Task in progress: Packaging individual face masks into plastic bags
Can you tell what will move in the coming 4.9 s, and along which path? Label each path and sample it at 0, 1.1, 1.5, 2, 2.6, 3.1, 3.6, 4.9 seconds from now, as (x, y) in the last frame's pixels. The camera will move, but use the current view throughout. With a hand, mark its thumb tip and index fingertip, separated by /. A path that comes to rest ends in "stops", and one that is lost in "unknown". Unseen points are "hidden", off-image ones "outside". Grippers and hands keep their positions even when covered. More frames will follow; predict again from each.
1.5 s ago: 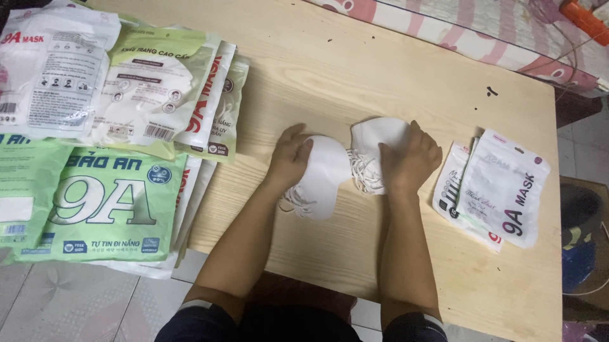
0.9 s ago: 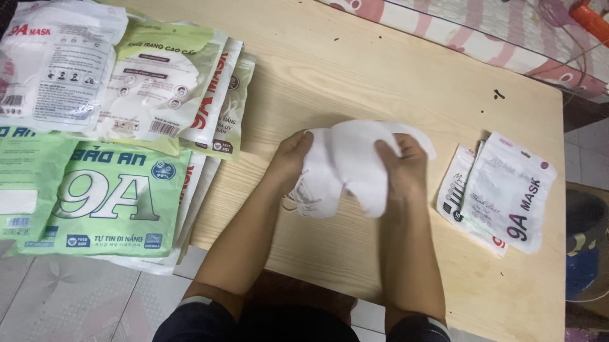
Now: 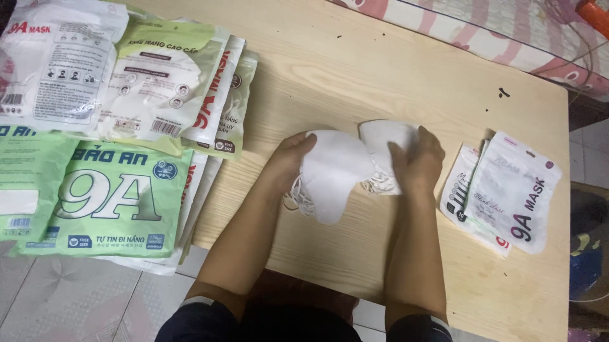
white folded face mask: (385, 148) (390, 152) (339, 169) (334, 170) (334, 171) (334, 170) hidden hidden
white folded face mask: hidden hidden (387, 147) (387, 147) (395, 150) (401, 158) (337, 174) hidden
white folded face mask: hidden hidden hidden hidden hidden hidden (399, 147) (368, 173)
right hand: (393, 145)/(422, 129) (423, 140)/(427, 137) (369, 152)/(371, 149) (394, 139)/(419, 122) (427, 140)/(437, 127) (436, 146)/(442, 144) (372, 157)/(374, 156) (393, 150)/(400, 146)

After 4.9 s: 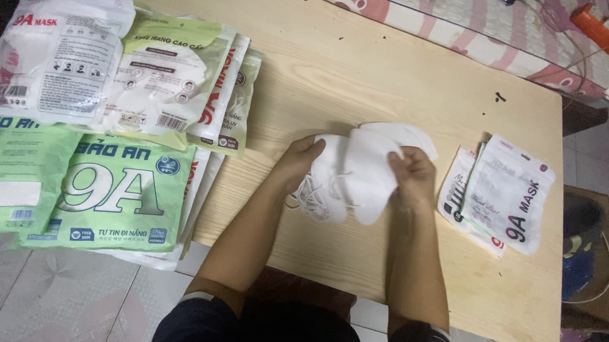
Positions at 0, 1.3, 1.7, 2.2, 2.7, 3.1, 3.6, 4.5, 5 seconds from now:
white folded face mask: (368, 173) (334, 180) (332, 180) hidden hidden hidden hidden hidden hidden
white folded face mask: hidden (386, 151) (391, 157) (336, 177) (335, 177) (337, 172) hidden hidden hidden
white folded face mask: hidden hidden hidden (396, 143) (387, 151) (388, 153) (370, 161) (337, 173) (336, 176)
right hand: (394, 151)/(401, 147) (409, 149)/(418, 149) (416, 153)/(422, 159) (383, 150)/(383, 157) (395, 159)/(422, 141) (410, 151)/(413, 148) (403, 153)/(405, 152) (396, 159)/(425, 143) (396, 159)/(415, 145)

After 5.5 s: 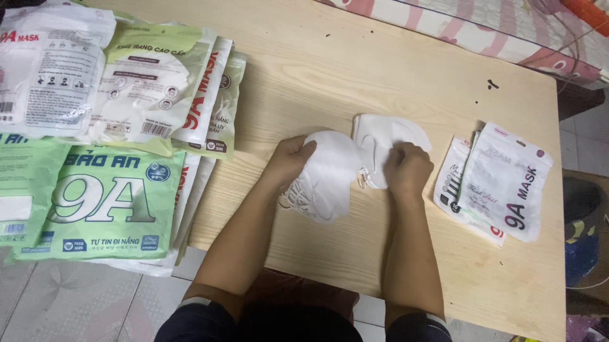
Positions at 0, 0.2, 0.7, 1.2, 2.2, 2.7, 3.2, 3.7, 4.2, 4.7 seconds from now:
white folded face mask: (385, 147) (395, 139) (332, 172) (329, 174) hidden hidden hidden hidden hidden hidden
white folded face mask: hidden hidden (387, 140) (383, 143) (337, 165) (329, 174) (330, 169) hidden hidden hidden
white folded face mask: hidden hidden hidden hidden (387, 141) (387, 141) (381, 146) (334, 155) (331, 161) (339, 163)
left hand: (314, 143)/(321, 145) (314, 140)/(321, 142) (314, 137)/(323, 137) (314, 143)/(320, 135) (315, 126)/(327, 145) (315, 139)/(320, 145) (312, 134)/(313, 123) (309, 134)/(321, 129) (310, 135)/(322, 138) (311, 135)/(322, 135)
right hand: (393, 152)/(395, 148) (418, 146)/(416, 142) (361, 166)/(361, 163) (378, 161)/(389, 149) (358, 167)/(361, 163) (371, 166)/(382, 152) (390, 153)/(392, 152) (356, 163)/(355, 156) (335, 171)/(336, 160) (369, 171)/(380, 155)

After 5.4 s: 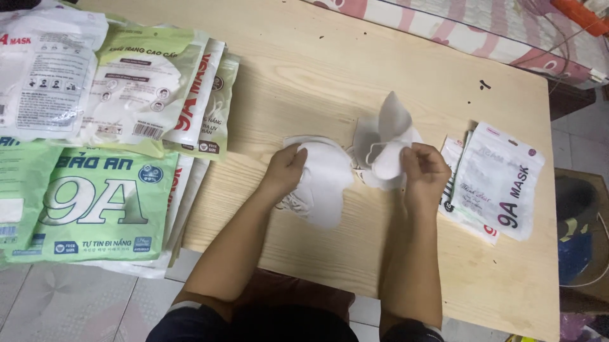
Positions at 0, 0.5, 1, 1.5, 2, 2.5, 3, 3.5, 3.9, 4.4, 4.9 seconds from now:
white folded face mask: (392, 141) (321, 171) (323, 174) (323, 175) (323, 174) hidden hidden hidden hidden hidden hidden
white folded face mask: hidden (387, 144) (387, 144) (383, 143) (380, 143) (321, 171) (325, 172) (325, 173) hidden hidden hidden
white folded face mask: hidden hidden hidden hidden hidden (387, 147) (386, 143) (381, 148) (325, 162) (324, 171) (325, 172)
right hand: (406, 151)/(409, 149) (329, 180)/(330, 175) (361, 169)/(375, 155) (366, 166)/(376, 156) (397, 152)/(399, 148) (333, 179)/(332, 177) (367, 170)/(382, 159) (397, 153)/(395, 155) (327, 174)/(326, 175) (369, 169)/(381, 149) (402, 153)/(404, 147)

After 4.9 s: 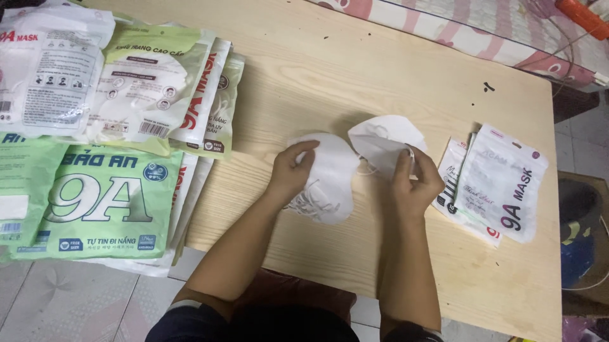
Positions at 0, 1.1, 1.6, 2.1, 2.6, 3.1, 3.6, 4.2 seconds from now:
stack of white face masks: (324, 179) (334, 204) (334, 204) (334, 204) (334, 198) (325, 198) (323, 170) (366, 159)
white folded face mask: (383, 147) (334, 167) (318, 126) (319, 166) (314, 176) (320, 187) (263, 205) (275, 211)
white folded face mask: hidden (401, 150) (401, 145) (399, 145) (342, 218) (326, 216) hidden hidden
left hand: (312, 151)/(316, 142) (322, 152)/(324, 154) (302, 138)/(302, 133) (276, 147)/(281, 141) (309, 177)/(324, 175) (306, 187)/(314, 182) (217, 189)/(232, 180) (239, 186)/(251, 184)
right hand: (406, 154)/(408, 148) (352, 168)/(349, 161) (397, 154)/(404, 149) (389, 162)/(391, 159) (357, 227)/(355, 224) (332, 241)/(326, 237) (305, 204)/(307, 180) (326, 175)/(358, 153)

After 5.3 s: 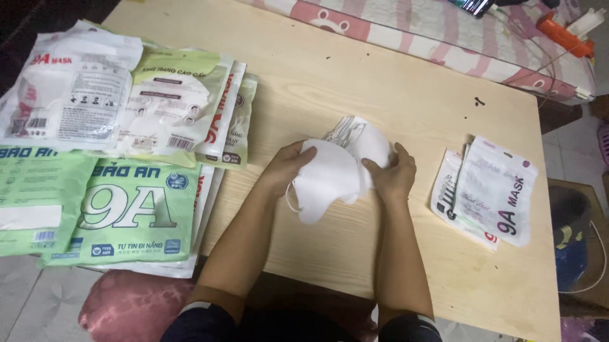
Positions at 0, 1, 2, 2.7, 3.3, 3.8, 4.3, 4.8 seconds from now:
white folded face mask: (324, 177) (337, 178) hidden hidden hidden hidden hidden hidden
white folded face mask: (372, 149) (410, 168) (333, 177) (329, 175) (328, 175) hidden hidden hidden
white folded face mask: hidden hidden (369, 146) (371, 151) (406, 159) (337, 186) (332, 174) (326, 169)
left hand: (315, 150)/(319, 146) (330, 150)/(337, 151) (326, 148)/(333, 150) (317, 144)/(324, 145) (319, 144)/(325, 146) (327, 146)/(336, 153) (319, 144)/(325, 143) (310, 137)/(316, 136)
right hand: (364, 161)/(396, 146) (439, 156)/(442, 158) (369, 156)/(392, 143) (373, 157)/(386, 150) (440, 154)/(443, 155) (354, 164)/(358, 160) (380, 150)/(387, 147) (372, 162)/(390, 151)

